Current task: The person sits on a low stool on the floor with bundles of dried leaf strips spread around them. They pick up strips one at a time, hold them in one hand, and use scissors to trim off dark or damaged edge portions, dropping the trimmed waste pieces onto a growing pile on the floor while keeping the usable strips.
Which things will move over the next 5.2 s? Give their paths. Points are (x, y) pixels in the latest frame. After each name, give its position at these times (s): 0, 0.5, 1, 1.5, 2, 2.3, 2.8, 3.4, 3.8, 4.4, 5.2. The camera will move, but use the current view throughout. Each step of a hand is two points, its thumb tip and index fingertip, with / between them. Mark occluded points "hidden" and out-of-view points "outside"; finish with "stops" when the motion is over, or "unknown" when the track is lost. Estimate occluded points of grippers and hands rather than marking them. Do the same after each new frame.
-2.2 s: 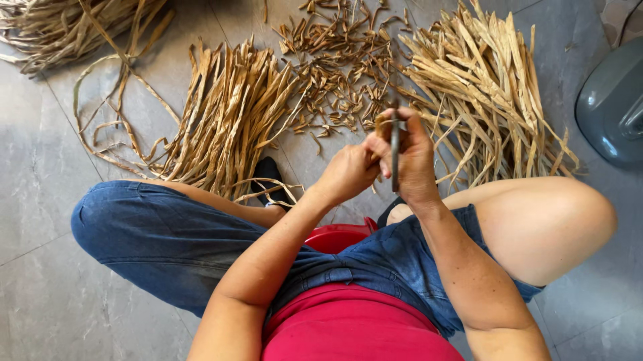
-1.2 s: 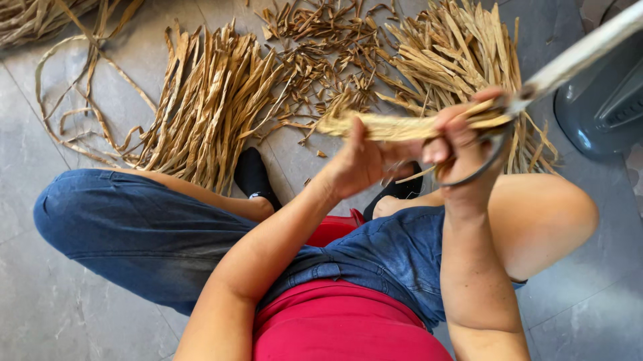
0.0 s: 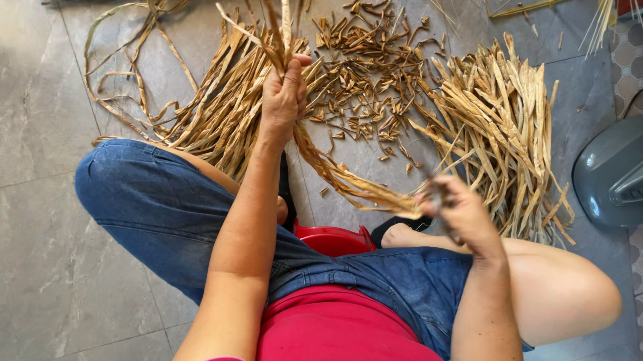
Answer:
large metal scissors: (436, 195) (422, 160) (429, 155) (407, 159) (403, 157) (402, 160) (443, 151) (440, 148) (447, 147) (427, 161) (492, 156)
bunch of dried leaf strips: (301, 135) (352, 116) (364, 121) (374, 127) (375, 128) (373, 126) (366, 125) (372, 132) (373, 137) (367, 147) (328, 110)
left hand: (295, 64)/(311, 62) (365, 119)/(374, 119) (377, 134)/(379, 123) (376, 139)/(370, 130) (379, 141)/(374, 131) (377, 139)/(370, 131) (372, 135)/(367, 126) (377, 145)/(381, 133) (376, 148)/(376, 142) (367, 152)/(378, 141) (338, 113)/(350, 103)
right hand: (423, 205)/(425, 188) (406, 190)/(426, 157) (409, 186)/(419, 160) (392, 193)/(405, 161) (389, 191)/(401, 159) (389, 189)/(398, 163) (410, 174)/(436, 149) (410, 173)/(436, 150) (416, 170)/(440, 148) (405, 185)/(427, 160) (464, 168)/(463, 157)

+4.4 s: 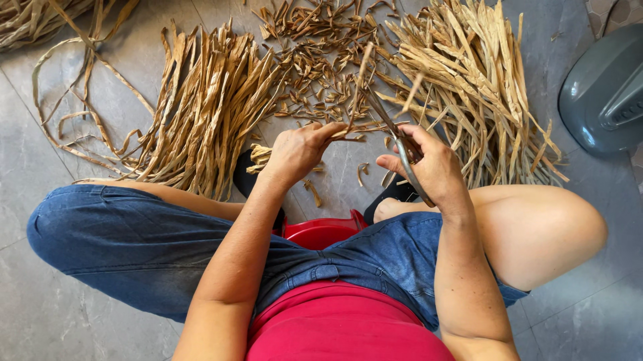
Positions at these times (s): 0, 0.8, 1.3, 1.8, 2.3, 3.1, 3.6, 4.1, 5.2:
large metal scissors: (396, 133) (456, 114) (374, 136) (422, 109) (436, 105) (363, 135) (398, 128) hidden (564, 260)
bunch of dried leaf strips: (334, 133) (283, 105) (270, 102) (282, 114) (272, 116) (303, 102) (379, 104) hidden hidden
left hand: (335, 138)/(343, 124) (294, 105)/(304, 91) (281, 98)/(291, 85) (299, 113)/(313, 108) (289, 114)/(304, 112) (313, 100)/(327, 107) (355, 138)/(344, 92) (308, 97)/(314, 79) (243, 96)/(222, 79)
right hand: (378, 164)/(397, 132) (428, 135)/(428, 122) (359, 155)/(362, 141) (396, 127)/(403, 120) (414, 120)/(418, 113) (334, 166)/(352, 127) (363, 138)/(375, 114) unknown

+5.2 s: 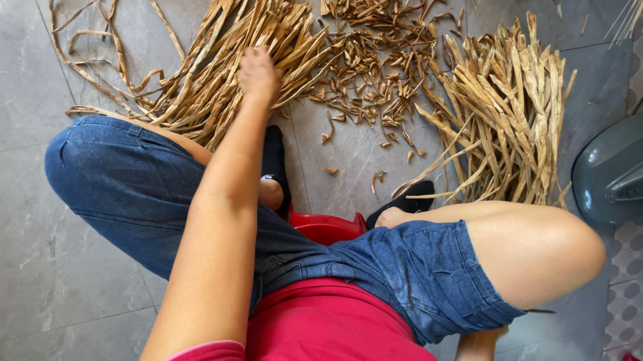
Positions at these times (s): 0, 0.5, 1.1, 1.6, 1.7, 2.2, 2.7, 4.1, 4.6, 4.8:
large metal scissors: (537, 311) (554, 259) (607, 99) (513, 78) (543, 77) outside (609, 44) (531, 45) (502, 86) (488, 79)
bunch of dried leaf strips: hidden hidden (298, 11) (425, 84) (450, 80) (450, 89) (444, 72) (427, 72) (379, 32) (385, 42)
left hand: (284, 68)/(267, 43) (250, 73)/(242, 56) (321, 10)/(324, 12) (439, 108)/(441, 87) (445, 117)/(449, 100) (438, 118)/(441, 122) (440, 95)/(444, 95) (445, 88)/(449, 69) (408, 53)/(410, 39) (411, 70)/(415, 59)

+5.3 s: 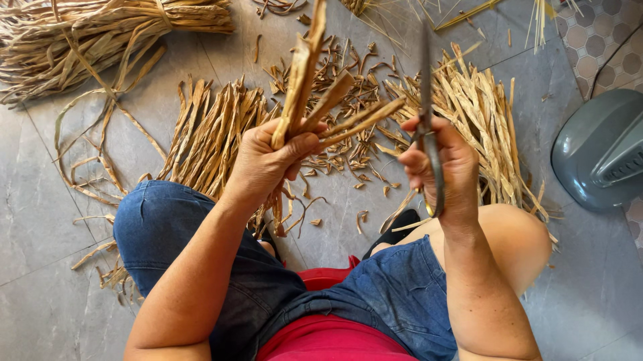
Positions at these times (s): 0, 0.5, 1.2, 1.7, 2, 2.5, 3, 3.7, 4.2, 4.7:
large metal scissors: (426, 120) (399, 133) (408, 124) (403, 128) (408, 131) (409, 112) (444, 99) (452, 113) (472, 105) (451, 113)
bunch of dried leaf strips: (287, 128) (275, 129) (300, 131) (315, 141) (309, 135) (318, 136) (352, 162) (354, 156) (350, 150) (357, 154)
left hand: (315, 142)/(321, 131) (308, 137)/(311, 121) (322, 145)/(324, 129) (328, 159)/(322, 141) (324, 152)/(320, 143) (331, 149)/(342, 139) (358, 185)/(356, 177) (349, 173)/(352, 139) (349, 163)/(354, 148) (353, 167)/(355, 155)
right hand: (403, 159)/(407, 129) (383, 171)/(386, 133) (387, 160)/(395, 125) (383, 167)/(393, 138) (392, 161)/(399, 141) (382, 151)/(388, 124) (397, 136)/(410, 106) (397, 133)/(432, 115) (406, 131)/(437, 110) (397, 133)/(428, 113)

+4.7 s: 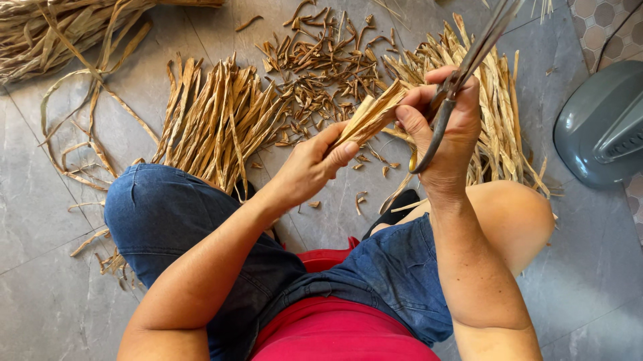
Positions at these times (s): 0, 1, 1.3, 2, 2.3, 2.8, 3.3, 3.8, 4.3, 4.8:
large metal scissors: (455, 83) (384, 128) (379, 128) (411, 98) (442, 86) (373, 104) (519, 45) (528, 70) (388, 145) (439, 146)
bunch of dried leaf strips: (357, 130) (283, 118) (280, 116) (325, 144) (336, 145) (364, 143) (400, 112) (408, 108) (287, 101) (275, 131)
left hand: (353, 144)/(354, 132) (316, 122)/(311, 127) (312, 121)/(309, 127) (343, 143)/(355, 149) (349, 147)/(366, 158) (378, 193)/(368, 173) (329, 127)/(326, 119) (351, 141)/(374, 146) (247, 32)/(263, 20) (257, 52)/(280, 47)
right hand: (398, 107)/(431, 84) (364, 165)/(372, 120) (363, 165)/(367, 133) (374, 133)/(391, 100) (393, 114)/(414, 85) (355, 149)/(358, 100) (491, 62)/(488, 58) (489, 89)/(492, 77) (374, 170)/(376, 156) (422, 152)/(425, 133)

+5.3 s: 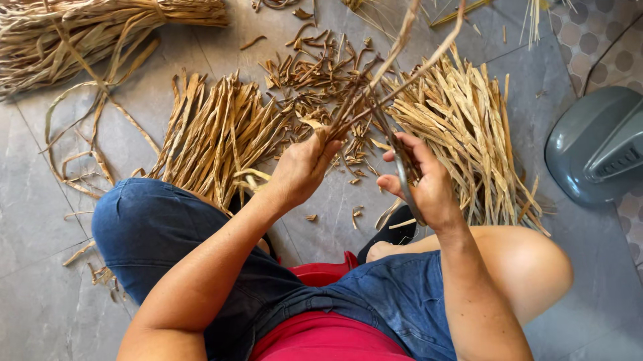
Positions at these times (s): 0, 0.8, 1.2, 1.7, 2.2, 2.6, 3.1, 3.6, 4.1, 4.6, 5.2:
large metal scissors: (394, 143) (445, 137) (445, 138) (404, 151) (338, 153) (375, 123) (388, 124) (334, 147) (546, 146) (594, 157) (524, 195)
bunch of dried leaf strips: (327, 135) (315, 135) (313, 151) (271, 131) (304, 150) (297, 157) (279, 127) (309, 121) (463, 149) (583, 120) (524, 179)
left hand: (336, 143)/(338, 131) (320, 149)/(322, 133) (316, 164)/(320, 147) (262, 134)/(300, 145) (281, 152)/(319, 177) (277, 158)/(312, 181) (272, 128)/(303, 141) (322, 118)/(335, 126) (380, 177)/(378, 163) (362, 121)/(360, 78) (341, 123)/(343, 106)
right hand: (380, 182)/(397, 139) (421, 157)/(432, 127) (426, 167)/(431, 138) (409, 164)/(387, 154) (340, 169)/(323, 156) (367, 145)/(360, 131) (365, 147)/(365, 134) (308, 183)/(322, 157) (493, 139)/(518, 117) (624, 124)/(642, 113) (544, 161)/(536, 153)

